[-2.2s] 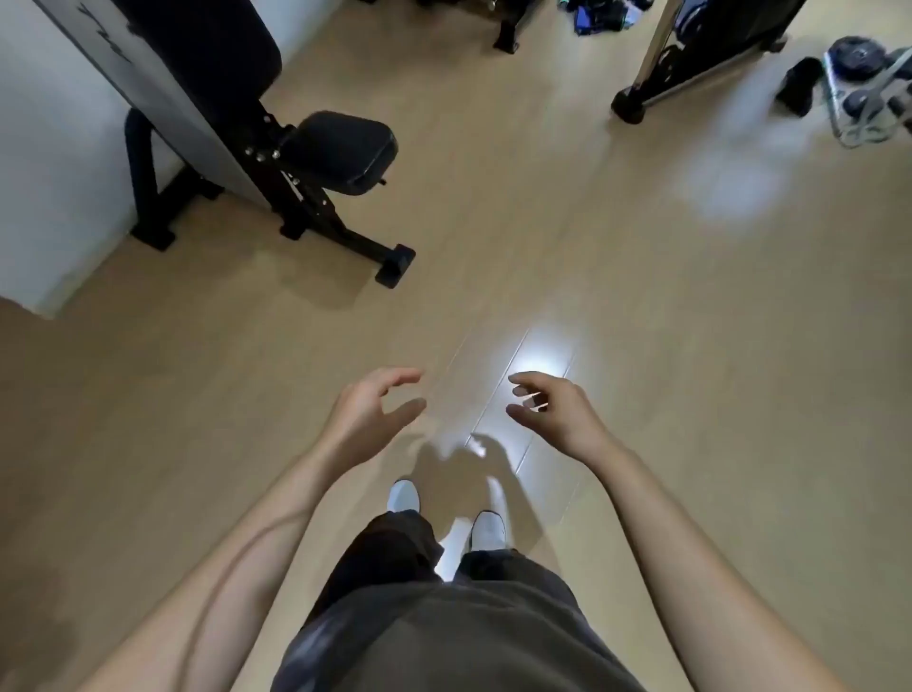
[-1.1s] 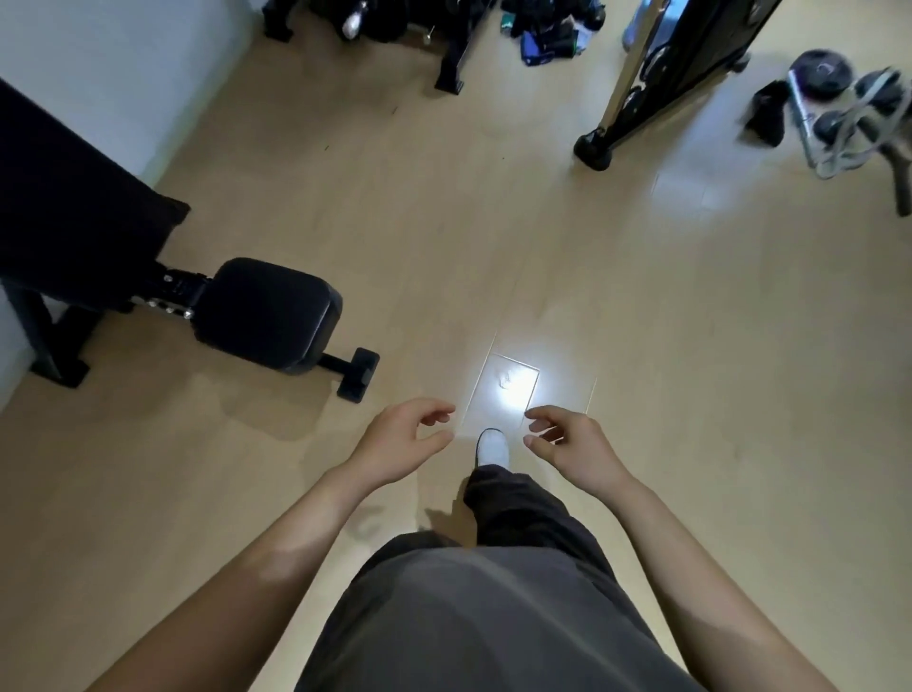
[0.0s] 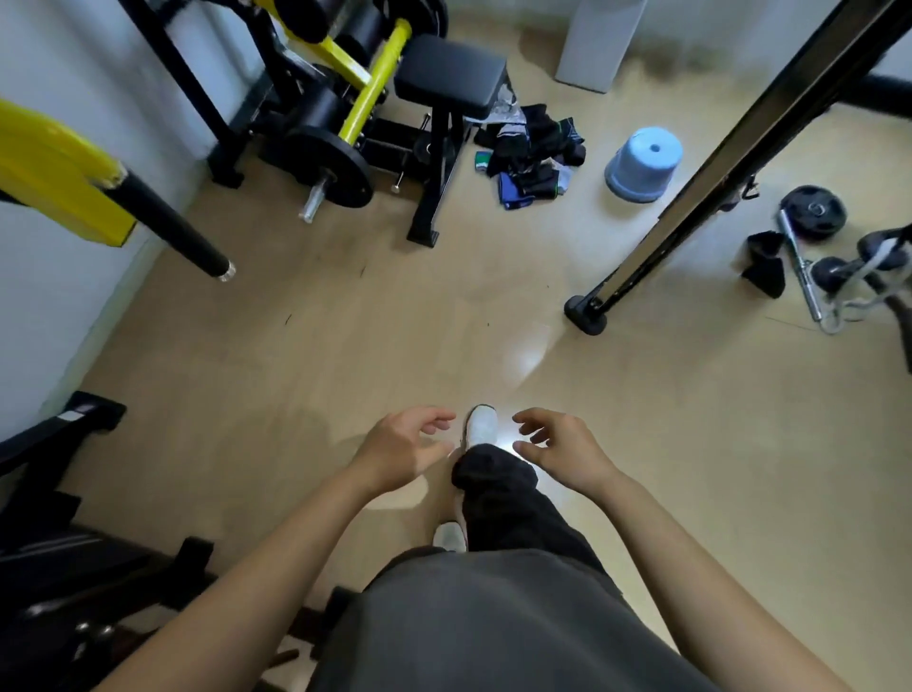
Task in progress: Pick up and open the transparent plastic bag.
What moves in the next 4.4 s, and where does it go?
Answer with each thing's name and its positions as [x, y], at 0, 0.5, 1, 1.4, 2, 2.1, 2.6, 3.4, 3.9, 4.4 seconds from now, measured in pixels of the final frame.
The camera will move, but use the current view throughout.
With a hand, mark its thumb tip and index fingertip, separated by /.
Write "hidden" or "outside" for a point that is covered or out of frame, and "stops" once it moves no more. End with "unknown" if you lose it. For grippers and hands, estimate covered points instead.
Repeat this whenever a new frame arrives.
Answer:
light gray fabric sleeve: hidden [512, 127] [512, 127] [512, 127] [512, 127] [512, 127] [512, 127] [512, 127] [515, 131] [530, 97]
left hand: [448, 446]/[451, 418] [471, 211]/[474, 198] [495, 75]/[499, 72] [552, 9]/[549, 9] outside outside outside [528, 127]/[517, 130] [520, 131]/[518, 136] [526, 86]/[524, 92]
right hand: [517, 447]/[515, 424] [521, 222]/[520, 214] [554, 82]/[555, 79] [602, 20]/[599, 21] outside outside outside [538, 125]/[529, 123] [531, 126]/[519, 119] [530, 90]/[524, 86]

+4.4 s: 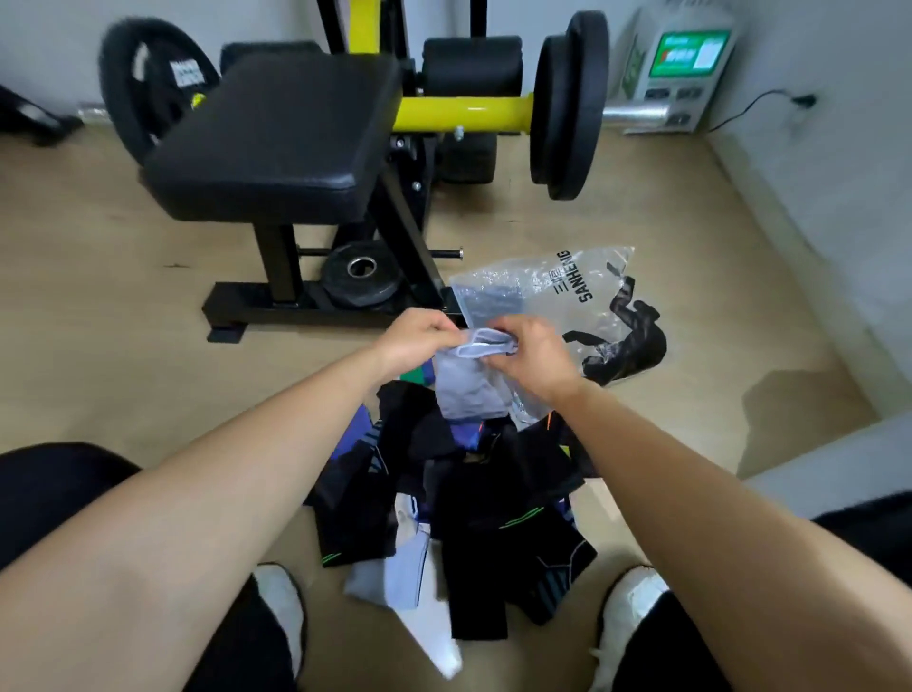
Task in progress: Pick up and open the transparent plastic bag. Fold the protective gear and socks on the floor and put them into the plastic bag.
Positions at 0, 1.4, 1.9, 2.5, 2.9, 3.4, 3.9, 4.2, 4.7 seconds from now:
light gray fabric sleeve: [472, 374] [548, 232] [527, 351] [531, 461] [554, 472] [558, 489] [499, 487] [466, 496] [455, 523]
left hand: [467, 339]/[459, 347] [524, 225]/[511, 234] [508, 316]/[486, 319] [468, 411]/[446, 408] [558, 440]/[549, 434] [553, 419]/[566, 425] [483, 488]/[493, 439] [441, 484]/[439, 474] [436, 508]/[421, 500]
right hand: [480, 360]/[488, 343] [622, 131]/[664, 186] [611, 336]/[596, 400] [639, 469]/[631, 487] [591, 455]/[584, 488] [571, 473]/[575, 473] [525, 480]/[518, 475] [492, 485]/[490, 474] [470, 502]/[481, 495]

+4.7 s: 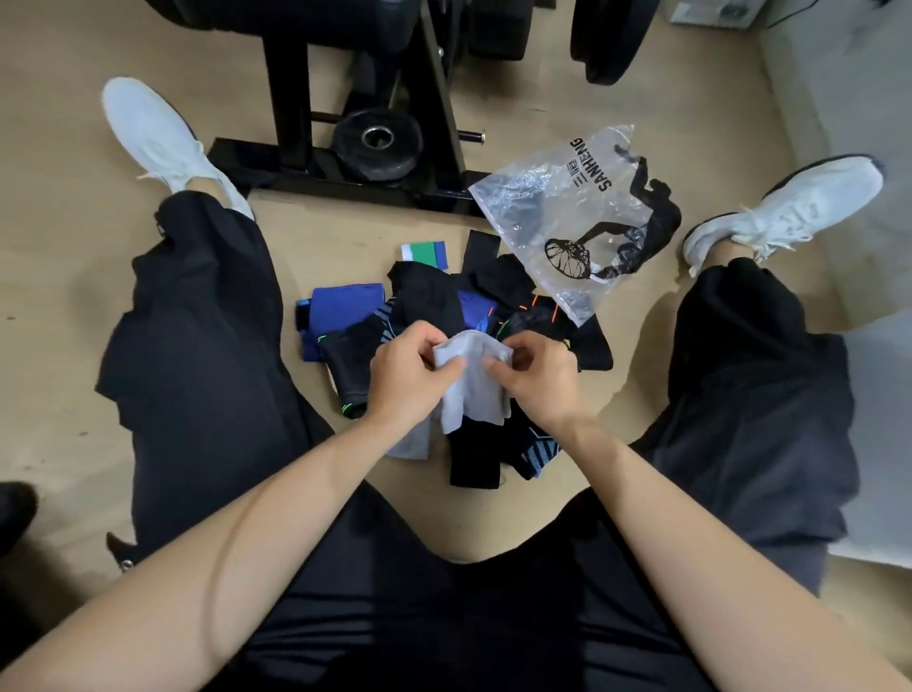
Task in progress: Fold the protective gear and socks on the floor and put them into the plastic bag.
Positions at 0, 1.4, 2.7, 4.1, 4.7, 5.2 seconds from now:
transparent printed plastic bag: [581, 218] [567, 204] [544, 213] [542, 201] [527, 226] [521, 229]
light gray fabric sleeve: [473, 378] [465, 252] [509, 235] [548, 212] [497, 228] [540, 230]
left hand: [458, 362]/[445, 353] [469, 278]/[475, 247] [504, 265]/[517, 228] [536, 261]/[552, 232] [519, 296]/[489, 264] [559, 277]/[553, 243]
right hand: [489, 361]/[499, 355] [543, 274]/[551, 257] [603, 221]/[570, 201] [574, 236]/[568, 184] [579, 254]/[571, 195] [562, 258]/[562, 191]

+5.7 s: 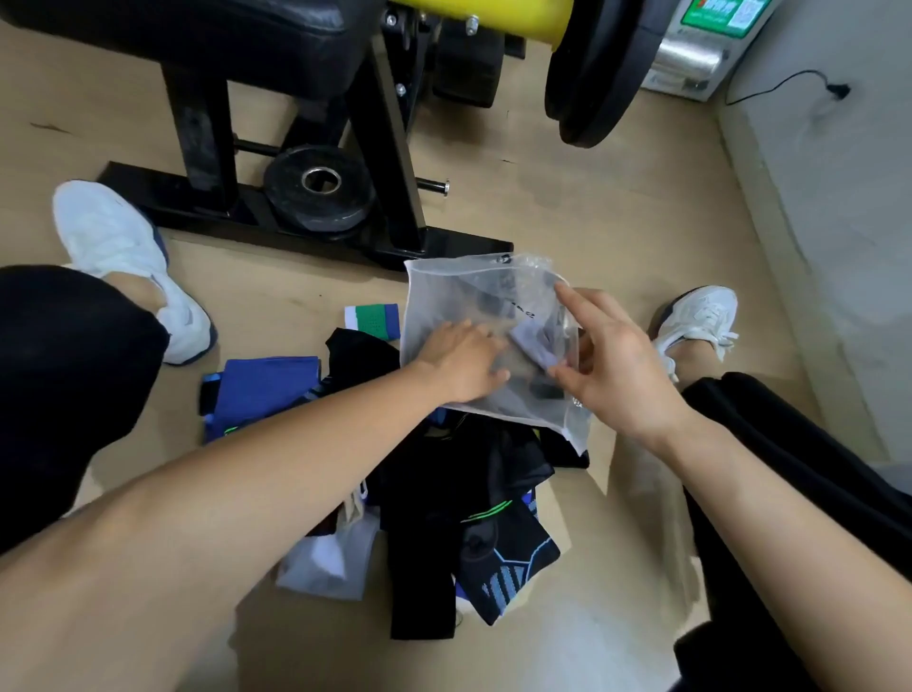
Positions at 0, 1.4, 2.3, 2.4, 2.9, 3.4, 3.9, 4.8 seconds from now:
transparent printed plastic bag: [494, 335] [517, 442] [538, 399] [569, 441] [637, 549] stops
black brace with green stripes: [453, 482] [421, 518] [392, 454] [390, 468] [338, 473] [381, 429] [440, 404] [433, 458]
left hand: [511, 370]/[503, 343] [399, 552]/[410, 496] [377, 420]/[382, 429] [377, 425]/[385, 435] [344, 397]/[358, 403] [268, 321]/[283, 324] [373, 383]/[377, 368] [422, 429]/[427, 345]
right hand: [554, 368]/[559, 283] [480, 477]/[472, 412] [518, 403]/[524, 378] [495, 418]/[498, 380] [421, 484]/[426, 467] [497, 448]/[511, 449] [500, 403]/[495, 388] [468, 445]/[459, 406]

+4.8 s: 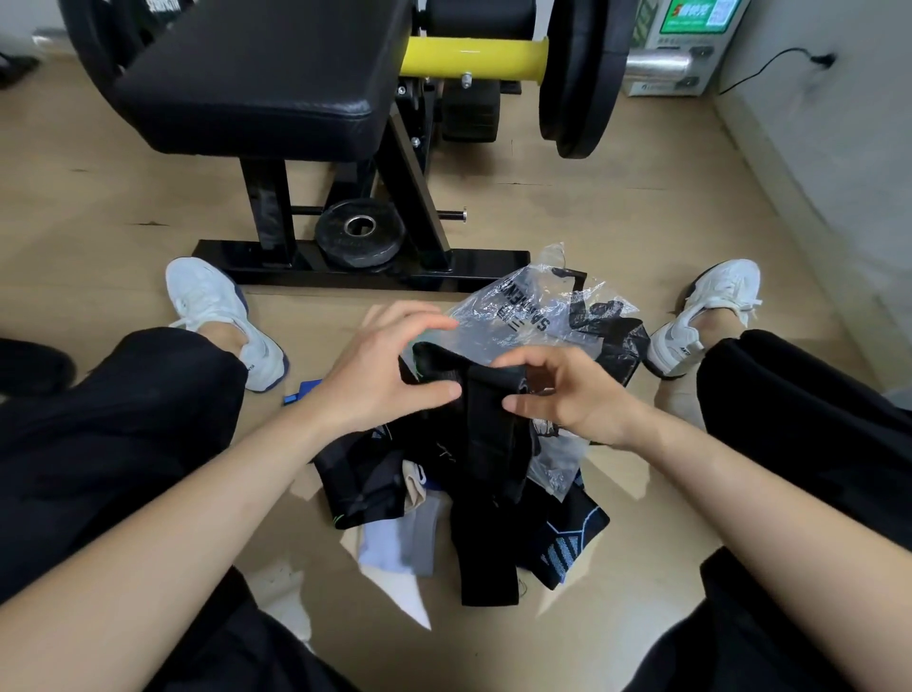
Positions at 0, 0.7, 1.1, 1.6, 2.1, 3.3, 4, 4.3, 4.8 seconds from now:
transparent printed plastic bag: [549, 325] [549, 325] [549, 325] [549, 325] [549, 325] [511, 336] [545, 324] [551, 317] [553, 309]
black brace with green stripes: [473, 414] [463, 422] [472, 403] [471, 403] [482, 399] [421, 403] [490, 371] [539, 329] [554, 291]
left hand: [460, 385]/[457, 326] [459, 355]/[446, 353] [464, 349]/[442, 349] [473, 366]/[479, 352] [484, 401]/[501, 346] [439, 419]/[446, 361] [503, 378]/[489, 331] [556, 353]/[533, 289] [536, 346]/[558, 293]
right hand: [499, 400]/[488, 370] [507, 398]/[483, 361] [513, 386]/[498, 342] [484, 384]/[488, 339] [531, 362]/[513, 326] [541, 369]/[517, 331] [574, 347]/[558, 280] [578, 338]/[564, 267] [599, 318]/[588, 255]

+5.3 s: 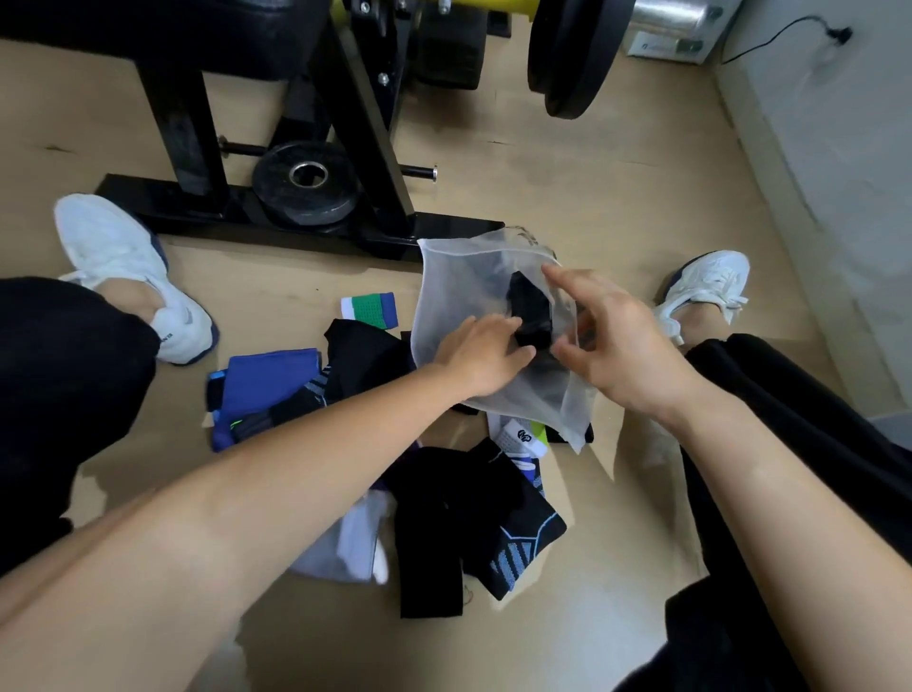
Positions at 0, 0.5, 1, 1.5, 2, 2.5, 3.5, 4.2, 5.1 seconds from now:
transparent printed plastic bag: [502, 325] [478, 359] stops
black knee sleeve with blue pattern: [302, 401] [304, 439] [358, 436] [321, 416] [351, 433] [347, 394] [392, 371] [394, 426] [408, 393]
left hand: [534, 345]/[525, 334] [352, 448]/[356, 402] [352, 425]/[347, 425] [314, 365]/[321, 360] [328, 384]/[329, 333] [270, 286]/[268, 295] [381, 352]/[392, 348] [370, 383]/[357, 384] [387, 365]/[377, 352]
right hand: [561, 339]/[546, 266] [498, 401]/[473, 359] [507, 402]/[489, 378] [395, 437]/[393, 387] [414, 428]/[427, 424] [485, 409]/[481, 406] [373, 426]/[398, 365] [450, 396]/[425, 361] [451, 390]/[441, 318]

